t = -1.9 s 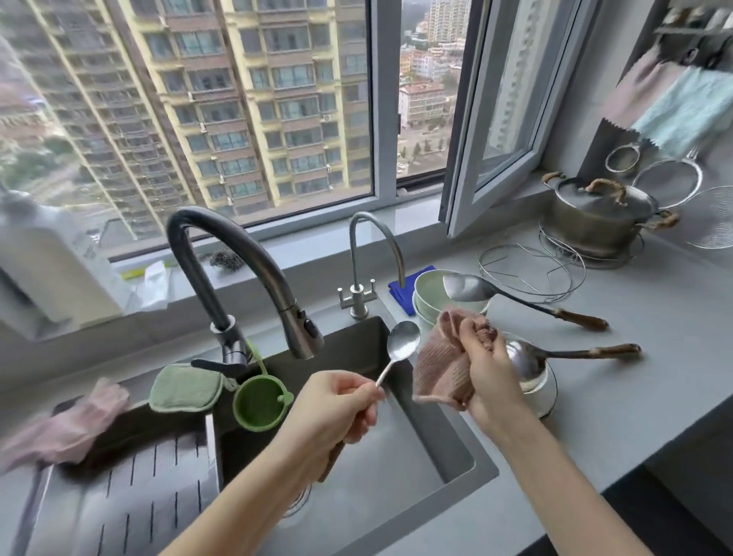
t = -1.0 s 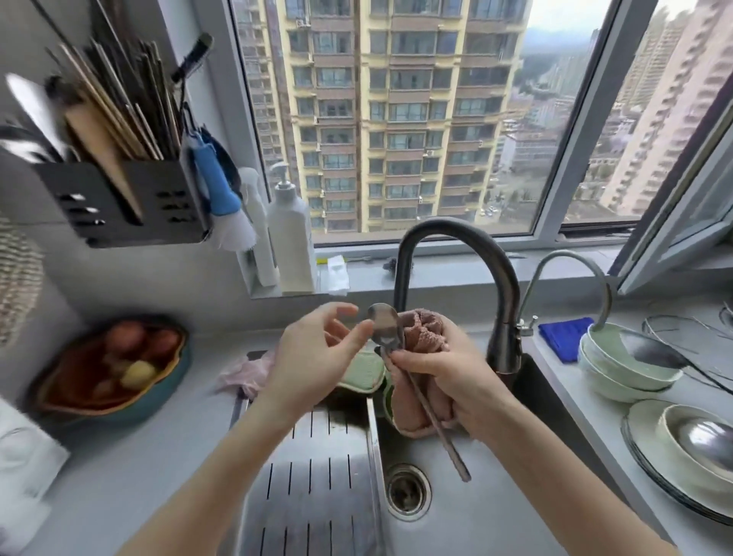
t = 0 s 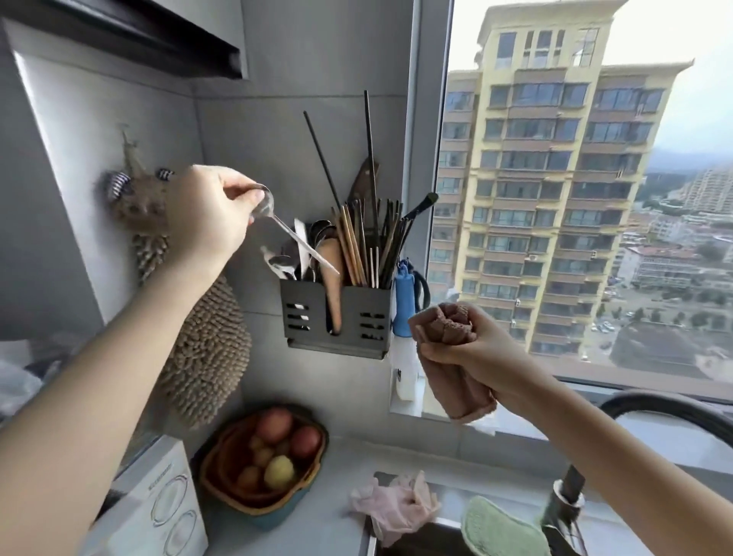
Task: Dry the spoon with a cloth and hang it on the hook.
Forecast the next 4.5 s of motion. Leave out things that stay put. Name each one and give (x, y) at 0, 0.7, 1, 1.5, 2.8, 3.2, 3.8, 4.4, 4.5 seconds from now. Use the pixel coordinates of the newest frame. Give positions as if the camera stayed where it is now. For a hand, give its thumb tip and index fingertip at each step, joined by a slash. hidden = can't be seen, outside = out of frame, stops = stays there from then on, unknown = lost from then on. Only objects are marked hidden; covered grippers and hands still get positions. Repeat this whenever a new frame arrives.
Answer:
small steel spoon: (294, 236) (278, 238) (281, 243) hidden hidden hidden hidden hidden hidden
dusky pink drying cloth: (454, 369) (445, 378) (443, 397) (613, 505) outside outside hidden outside outside
left hand: (262, 190)/(268, 191) (272, 232)/(274, 232) (279, 233)/(282, 237) (479, 262)/(473, 253) outside outside outside outside outside
right hand: (421, 349)/(424, 319) (415, 361)/(415, 333) (414, 375)/(418, 346) (572, 452)/(576, 416) outside outside outside outside outside

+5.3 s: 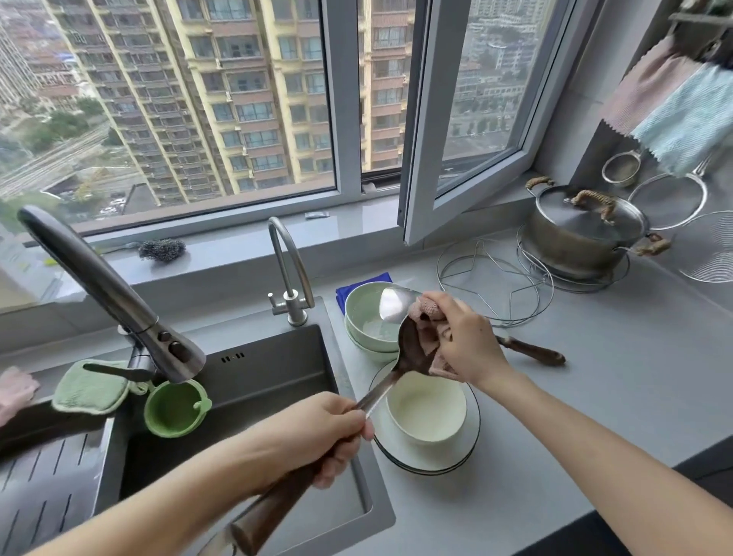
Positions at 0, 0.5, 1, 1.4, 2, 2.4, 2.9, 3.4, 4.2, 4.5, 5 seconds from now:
dusky pink drying cloth: (431, 332) (425, 367) (520, 294) (396, 320) (451, 283) (519, 301) (538, 326) (494, 290) (624, 321) outside outside
steel ladle with wooden handle: (362, 407) (403, 417) (374, 388) (373, 370) (368, 356) (372, 349) (407, 349) (447, 358) (513, 316) (666, 292) outside
left hand: (363, 417)/(370, 438) (391, 429)/(386, 450) (370, 377)/(382, 413) (377, 375)/(373, 387) (352, 368)/(344, 371) (351, 374)/(346, 383) (396, 366)/(402, 374) (456, 349)/(475, 376) (520, 328)/(520, 347) (644, 307)/(642, 315) outside
right hand: (443, 325)/(422, 291) (415, 349)/(423, 337) (560, 236)/(557, 257) (408, 324)/(402, 316) (455, 233)/(448, 254) (536, 259)/(519, 271) (534, 284)/(534, 289) (498, 297)/(498, 300) (666, 335)/(631, 308) (725, 310)/(674, 260) outside

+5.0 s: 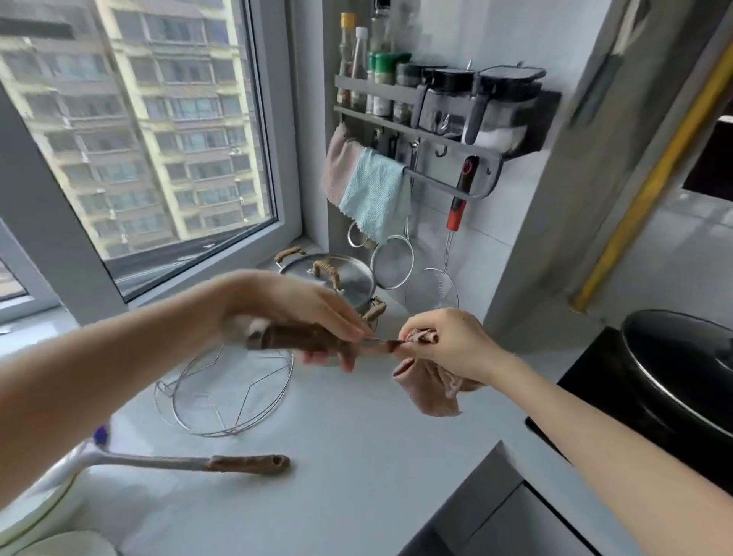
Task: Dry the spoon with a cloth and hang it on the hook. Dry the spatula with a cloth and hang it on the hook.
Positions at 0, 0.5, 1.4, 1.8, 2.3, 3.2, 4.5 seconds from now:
dusky pink drying cloth: (431, 383) (447, 368) (425, 294) (423, 290) (412, 308) (202, 427) outside
steel ladle with wooden handle: (384, 345) (435, 309) (439, 244) (437, 239) (398, 293) stops
steel spatula with wooden handle: (160, 462) (160, 462) (160, 462) (160, 462) (160, 462) (160, 462) outside
left hand: (369, 343)/(365, 352) (367, 216)/(368, 227) (359, 208)/(370, 198) (348, 214)/(359, 205) (298, 257)/(312, 248) (120, 487)/(126, 487) outside
right hand: (387, 350)/(398, 345) (432, 319)/(434, 327) (432, 253)/(432, 263) (431, 248)/(432, 261) (413, 264)/(423, 264) (198, 403)/(191, 395) outside

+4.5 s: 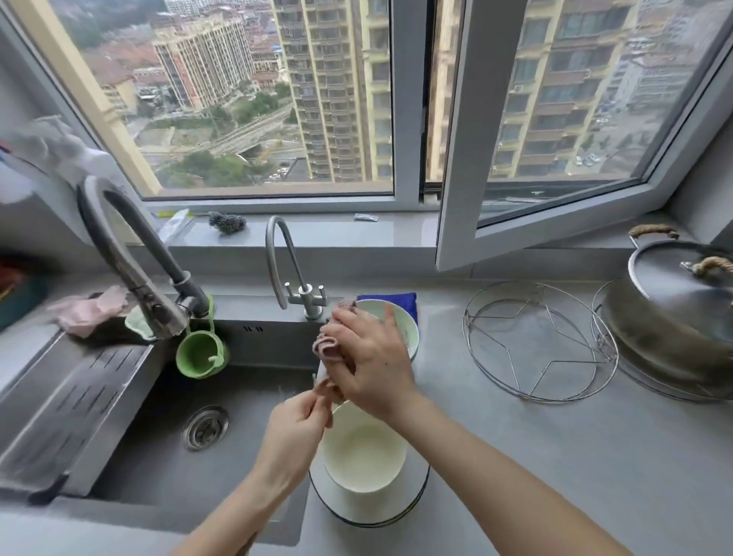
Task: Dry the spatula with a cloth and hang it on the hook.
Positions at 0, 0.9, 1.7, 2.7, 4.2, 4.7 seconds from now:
dusky pink drying cloth: (330, 353) (469, 311) (418, 352) (463, 330) (542, 365) outside
steel spatula with wooden handle: (322, 390) (330, 387) (372, 395) (383, 399) (505, 319) (611, 354)
left hand: (326, 388)/(329, 425) (319, 382)/(295, 423) (360, 404)/(345, 424) (329, 402)/(324, 450) (483, 236)/(510, 236) (550, 272)/(568, 260)
right hand: (325, 349)/(322, 339) (460, 269)/(444, 281) (422, 355)/(418, 337) (443, 322)/(481, 333) (501, 357)/(492, 348) (729, 524)/(722, 478)

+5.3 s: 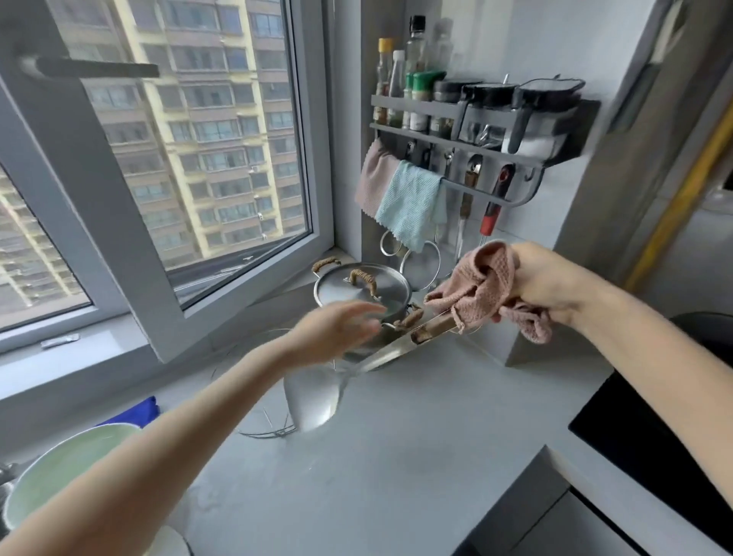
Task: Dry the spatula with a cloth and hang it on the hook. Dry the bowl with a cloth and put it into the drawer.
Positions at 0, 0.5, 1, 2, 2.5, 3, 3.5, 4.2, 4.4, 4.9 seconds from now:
dusky pink drying cloth: (483, 287) (563, 271) (561, 317) (551, 278) (546, 290) (518, 312) (341, 390) (161, 512) (157, 532) (140, 511)
steel spatula with wooden handle: (389, 352) (377, 342) (427, 345) (484, 296) (494, 293) (488, 300) stops
left hand: (376, 323)/(385, 312) (430, 305)/(436, 310) (460, 293)/(464, 291) (489, 249)/(493, 246) (497, 245)/(498, 244) (494, 279)/(493, 280) (318, 380)/(317, 379) outside outside outside
right hand: (471, 297)/(461, 290) (534, 283)/(544, 259) (542, 273)/(542, 293) (530, 246)/(550, 260) (523, 260)/(538, 270) (506, 262)/(503, 285) (330, 352)/(344, 333) (167, 524)/(173, 458) (154, 546)/(173, 470) (138, 507)/(151, 478)

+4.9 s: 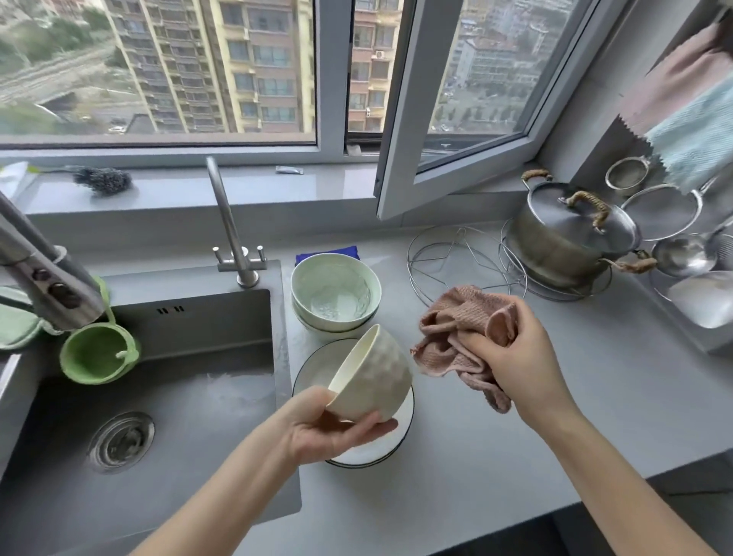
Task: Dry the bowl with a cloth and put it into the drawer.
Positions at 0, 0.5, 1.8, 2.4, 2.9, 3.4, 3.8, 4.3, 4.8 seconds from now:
dusky pink drying cloth: (460, 335) (421, 317) (406, 347) (397, 389) (400, 356) (407, 369) (453, 333) (483, 352) (465, 311)
cream ceramic bowl: (371, 376) (355, 375) (362, 390) (403, 349) (389, 384) (389, 343) (405, 322) (441, 298) (429, 271)
left hand: (359, 419)/(382, 403) (336, 403)/(345, 387) (351, 332)/(355, 362) (392, 331)/(384, 322) (395, 337)/(407, 326) (359, 339)/(371, 345) (402, 372)/(421, 357) (410, 324)/(414, 314) (379, 269)/(396, 260)
right hand: (459, 331)/(474, 313) (419, 303)/(420, 284) (431, 361)/(410, 339) (383, 358)/(403, 361) (410, 330)/(394, 278) (402, 358)/(425, 319) (431, 346)/(450, 300) (474, 246)/(425, 285) (456, 270)/(478, 247)

